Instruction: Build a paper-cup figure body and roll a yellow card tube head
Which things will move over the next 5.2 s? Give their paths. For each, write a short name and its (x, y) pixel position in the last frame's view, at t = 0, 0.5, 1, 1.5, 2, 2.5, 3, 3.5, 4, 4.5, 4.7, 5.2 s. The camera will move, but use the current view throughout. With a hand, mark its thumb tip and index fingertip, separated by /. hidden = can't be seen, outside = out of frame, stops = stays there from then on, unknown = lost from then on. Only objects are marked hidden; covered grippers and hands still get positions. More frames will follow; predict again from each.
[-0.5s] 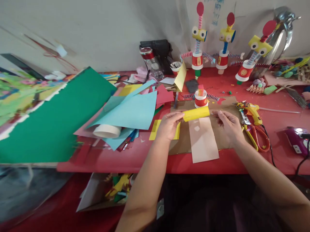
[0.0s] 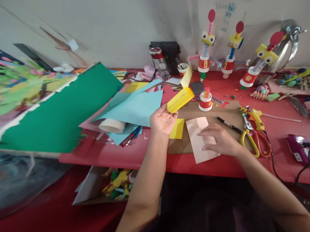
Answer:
yellow card tube: (180, 100) (150, 91) (136, 90) (152, 90) (176, 95) (199, 105) (214, 79) (211, 79) (211, 81) (208, 85) stops
pale pink paper sheet: (202, 139) (200, 140) (198, 142) (259, 96) (266, 98) (272, 101) stops
left hand: (167, 102)/(166, 106) (145, 100)/(145, 104) (133, 102)/(135, 104) (147, 101)/(146, 100) (163, 101)/(159, 104) (185, 113)/(187, 115) (203, 95)/(194, 79) (213, 94)/(201, 84) (212, 93)/(200, 83) (212, 92)/(197, 81) (212, 92)/(197, 82) (212, 92)/(197, 79)
right hand: (199, 150)/(196, 138) (207, 157)/(204, 150) (211, 153)/(207, 154) (284, 98)/(276, 99) unknown

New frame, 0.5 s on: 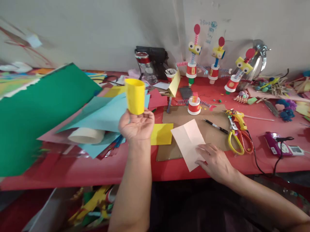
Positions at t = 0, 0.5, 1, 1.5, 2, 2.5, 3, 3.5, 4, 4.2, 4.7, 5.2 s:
yellow card tube: (135, 96) (119, 95) (138, 94) (164, 99) (188, 109) (201, 85) (198, 85) (198, 86) (195, 90) (196, 90) (197, 90) (196, 87)
pale pink paper sheet: (190, 144) (188, 145) (241, 99) (246, 102) (251, 104) stops
left hand: (130, 106)/(129, 109) (116, 108)/(118, 110) (132, 106)/(131, 105) (150, 106)/(146, 110) (174, 117)/(176, 119) (191, 100)/(182, 85) (200, 98)/(189, 89) (200, 98)/(188, 88) (200, 97)/(185, 86) (200, 96)/(185, 87) (200, 96)/(185, 84) (195, 99)/(182, 83)
right hand: (197, 160)/(194, 153) (202, 155)/(198, 157) (259, 101)/(254, 102) unknown

